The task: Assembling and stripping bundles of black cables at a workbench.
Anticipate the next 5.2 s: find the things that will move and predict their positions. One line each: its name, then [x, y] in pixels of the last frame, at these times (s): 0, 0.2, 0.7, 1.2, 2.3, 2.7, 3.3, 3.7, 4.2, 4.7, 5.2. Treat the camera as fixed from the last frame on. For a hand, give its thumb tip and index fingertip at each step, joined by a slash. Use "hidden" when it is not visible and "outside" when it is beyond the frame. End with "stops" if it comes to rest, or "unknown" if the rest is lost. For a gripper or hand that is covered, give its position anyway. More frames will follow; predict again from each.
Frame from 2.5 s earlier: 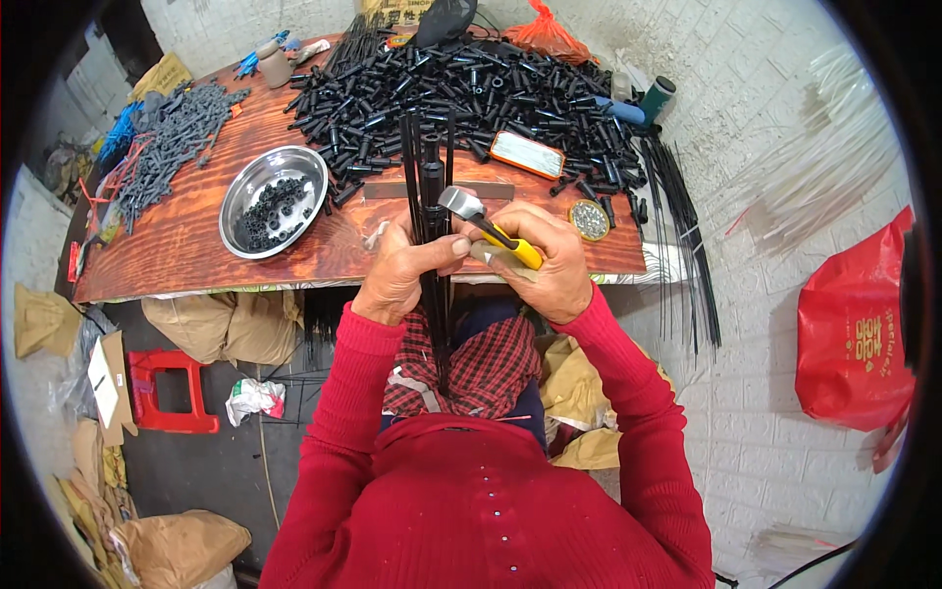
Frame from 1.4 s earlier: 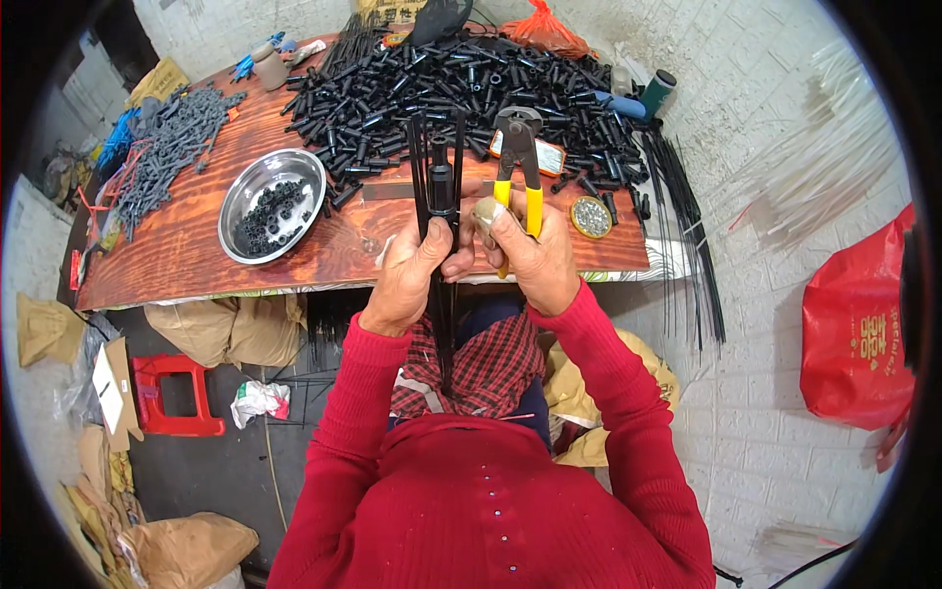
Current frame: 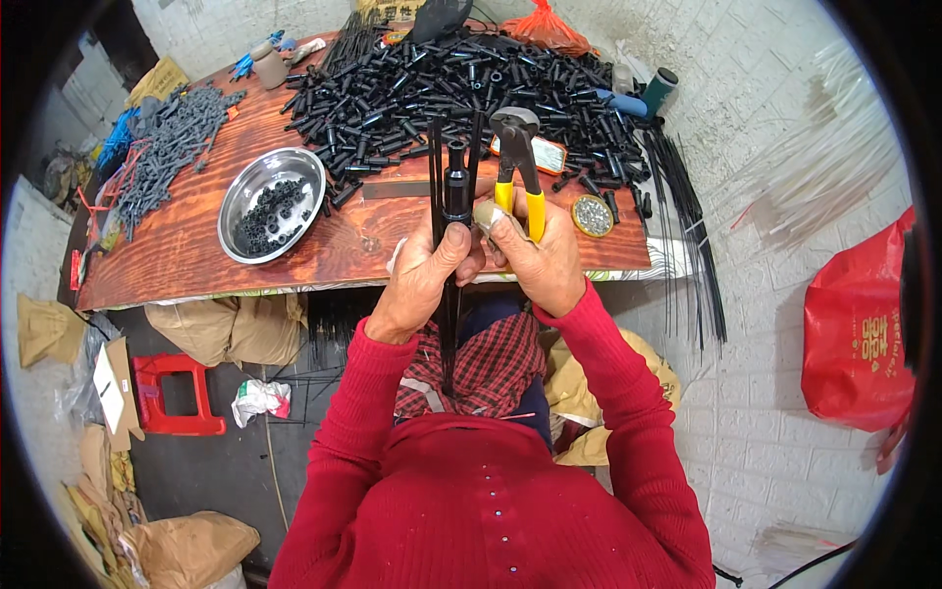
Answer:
yellow-handled end-cutting pliers: [518, 177] [512, 181] [506, 177] [520, 174] [515, 169] [505, 183] [519, 211] [514, 241] stops
bundle of thin black rods: [450, 247] [448, 248] [448, 246] [453, 247] [448, 243] [449, 243] [431, 243] [429, 240] [432, 241] stops
left hand: [459, 221]/[485, 192] [458, 221]/[484, 195] [453, 213]/[481, 202] [452, 209]/[479, 179] [441, 205]/[482, 218] [439, 203]/[478, 217] [415, 190]/[465, 190] [411, 196]/[460, 191] [417, 197]/[469, 191] [426, 202]/[475, 197] [429, 206]/[477, 200]
right hand: [490, 210]/[477, 203] [487, 213]/[484, 192] [483, 212]/[482, 200] [493, 211]/[479, 216] [493, 203]/[475, 212] [484, 214]/[474, 208] [519, 232]/[505, 224] [526, 264]/[507, 253] [523, 262]/[501, 246] [534, 264]/[514, 244] [546, 264]/[523, 245]

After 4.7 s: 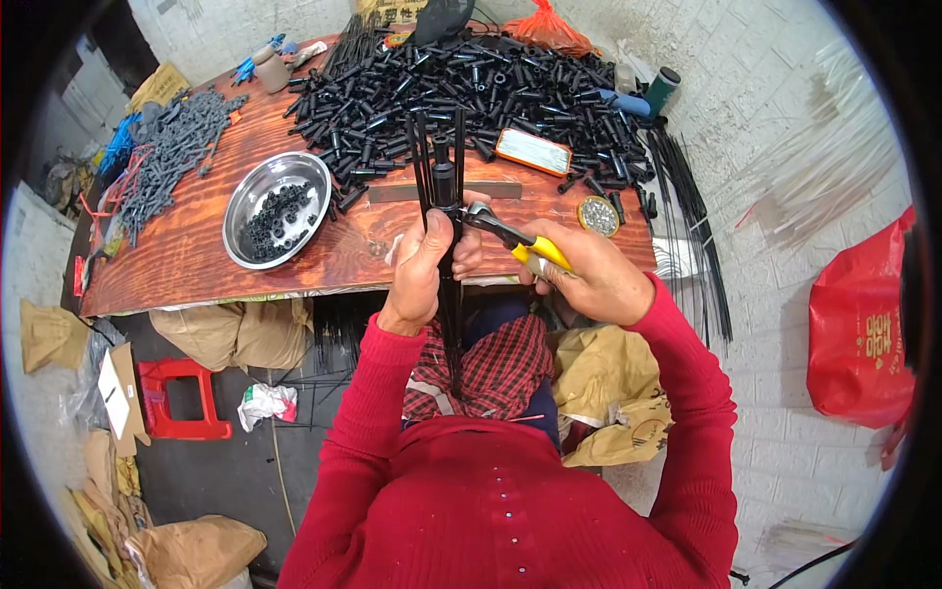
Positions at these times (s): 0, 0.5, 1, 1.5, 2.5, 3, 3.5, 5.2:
yellow-handled end-cutting pliers: [527, 246] [527, 250] [528, 252] [532, 247] [512, 227] [508, 237] [527, 253] [487, 252]
bundle of thin black rods: [446, 247] [448, 249] [448, 255] [441, 253] [430, 251] [443, 262] [441, 267] [430, 272]
right hand: [543, 267]/[522, 247] [555, 267]/[532, 249] [538, 269]/[528, 263] [543, 269]/[529, 271] [529, 246]/[527, 232] [527, 258]/[526, 236] [535, 278]/[532, 286] [491, 276]/[490, 275]

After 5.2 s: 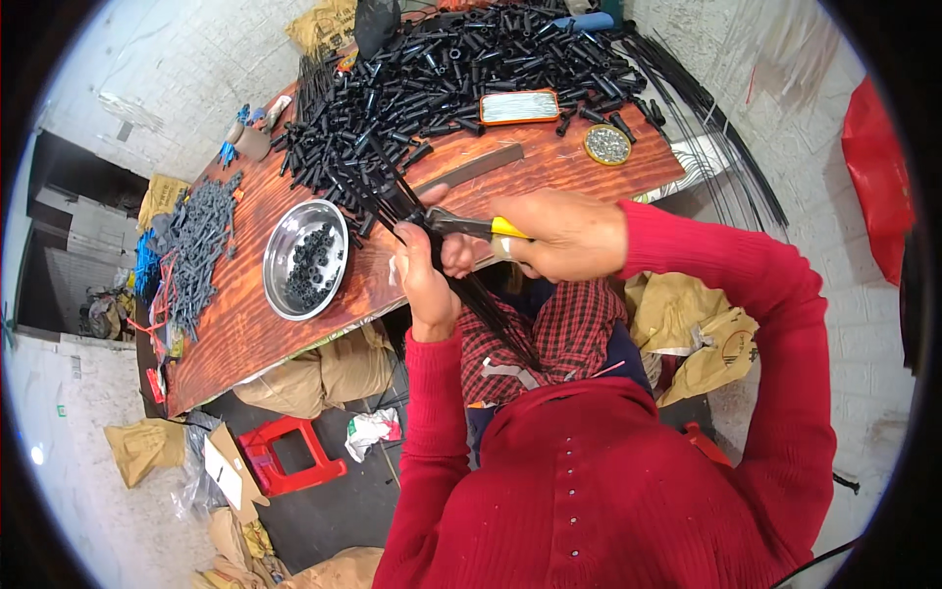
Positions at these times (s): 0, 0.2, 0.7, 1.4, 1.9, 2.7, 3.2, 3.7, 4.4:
yellow-handled end-cutting pliers: [495, 228] [507, 221] [525, 191] stops
bundle of thin black rods: [449, 268] [419, 293] [404, 328] [418, 361] [669, 323] [512, 268] [545, 283] [494, 279] [502, 264]
left hand: [395, 227]/[440, 193] [354, 256]/[388, 208] [349, 305]/[386, 288] [242, 393]/[283, 391] [519, 292]/[554, 295] [528, 351]/[532, 344] [536, 332]/[542, 325] [528, 323]/[530, 314] [524, 327]/[540, 310]
right hand: [507, 250]/[508, 248] [513, 239]/[510, 237] [540, 193]/[534, 176] [553, 375]/[542, 349] [771, 327]/[738, 297] [482, 261]/[483, 290] [497, 270]/[496, 292] [417, 273]/[432, 291] [435, 253]/[444, 270]

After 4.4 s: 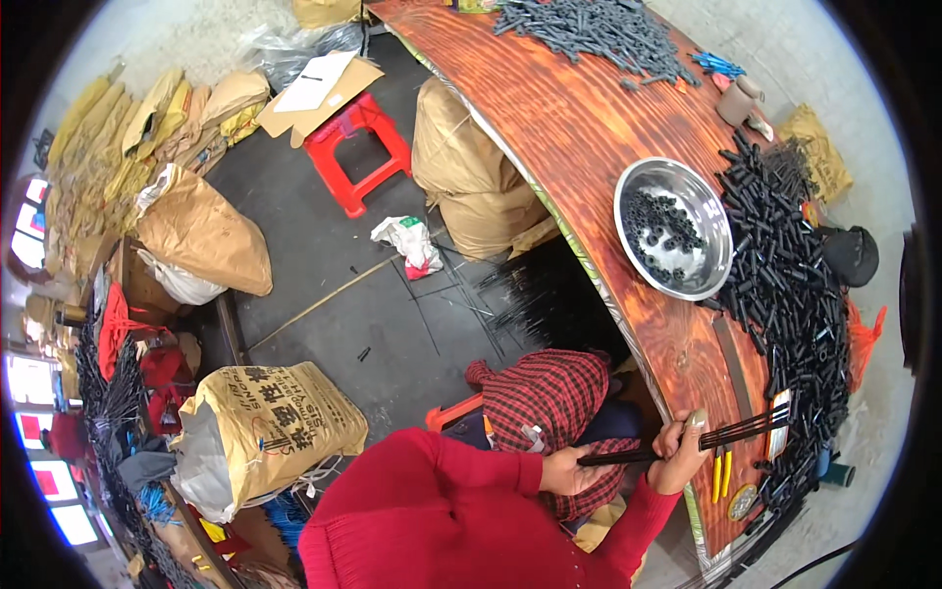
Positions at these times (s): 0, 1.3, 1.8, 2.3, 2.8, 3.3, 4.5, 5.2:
bundle of thin black rods: [670, 446] [701, 486] [721, 521] [713, 529] [710, 527] [709, 522] [701, 526] [699, 513]
left hand: [592, 445]/[610, 461] [768, 490]/[784, 462] [760, 487]/[780, 460] [755, 497]/[774, 473] [753, 493]/[775, 480] [753, 489]/[768, 473] [740, 498]/[761, 474] [741, 484]/[758, 466]
right hand: [704, 414]/[683, 417] [676, 453]/[687, 435] [753, 503]/[780, 490] [788, 488]/[794, 480] [746, 520]/[753, 483] [753, 490]/[753, 483] [726, 503]/[738, 480] [721, 493]/[736, 464]

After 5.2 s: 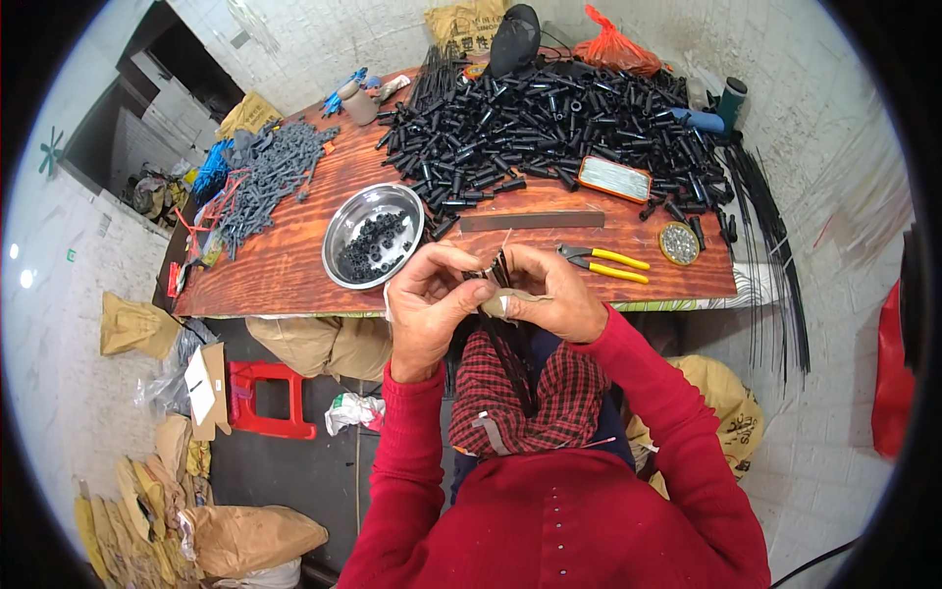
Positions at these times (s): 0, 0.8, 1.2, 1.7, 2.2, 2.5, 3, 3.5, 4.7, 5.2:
bundle of thin black rods: [505, 336] [501, 341] [507, 342] [504, 348] [502, 346] [506, 344] [523, 343] [596, 320] [488, 288] [488, 283]
left hand: [487, 285]/[472, 262] [482, 287]/[464, 256] [492, 294]/[469, 275] [476, 294]/[464, 239] [461, 289]/[445, 250] [468, 284]/[452, 254] [481, 288]/[457, 263] [601, 255]/[583, 233] [372, 226]/[374, 218] [391, 242]/[388, 234]
right hand: [493, 307]/[486, 279] [494, 305]/[484, 288] [496, 307]/[486, 289] [502, 315]/[489, 303] [498, 317]/[485, 302] [501, 310]/[491, 297] [509, 314]/[494, 305] [602, 281]/[575, 264] [494, 242]/[492, 245] [493, 239]/[494, 242]

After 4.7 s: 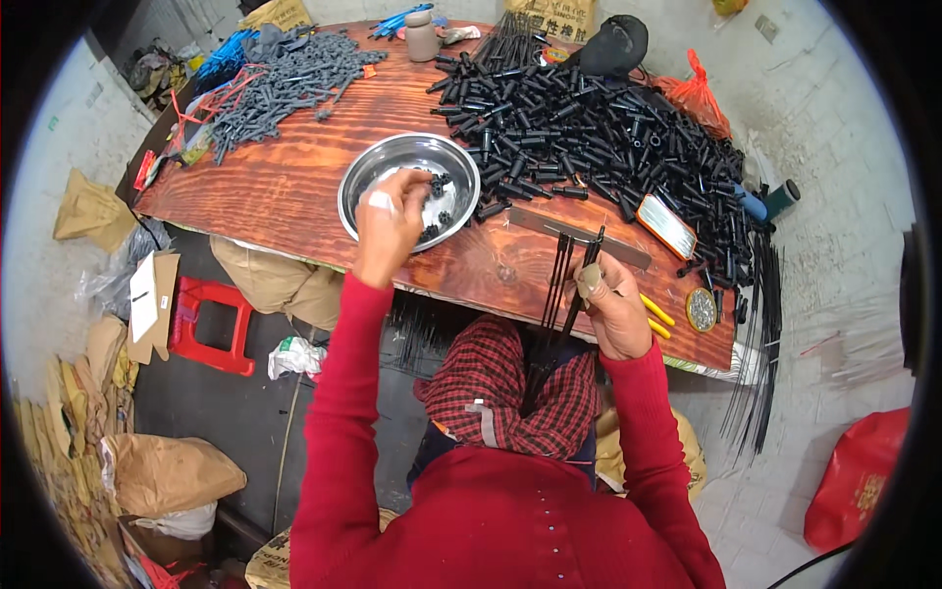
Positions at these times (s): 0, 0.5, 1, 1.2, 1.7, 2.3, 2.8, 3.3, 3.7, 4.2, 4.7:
bundle of thin black rods: [558, 317] [562, 313] [553, 324] [562, 331] [586, 351] [579, 351] [575, 345] [579, 344] stops
small black notched plastic cap: hidden hidden [500, 204] [533, 215] [582, 262] [570, 267] [566, 261] [569, 265] [569, 273] [579, 269] [593, 272]
left hand: [425, 189]/[428, 179] [422, 208]/[421, 196] [489, 199]/[507, 189] [515, 204]/[530, 197] [579, 248]/[575, 244] [570, 255]/[584, 248] [559, 245]/[570, 240] [563, 251]/[572, 249] [564, 257]/[573, 255] [572, 297]/[580, 248] [591, 293]/[596, 251]
right hand: [587, 275]/[572, 270] [591, 272]/[574, 268] [564, 289]/[544, 278] [570, 294]/[549, 283] [593, 309]/[564, 294] [580, 311]/[552, 286] [576, 308]/[549, 290] [579, 309]/[551, 292] [578, 314]/[550, 297] [586, 305]/[555, 291] [592, 305]/[560, 283]

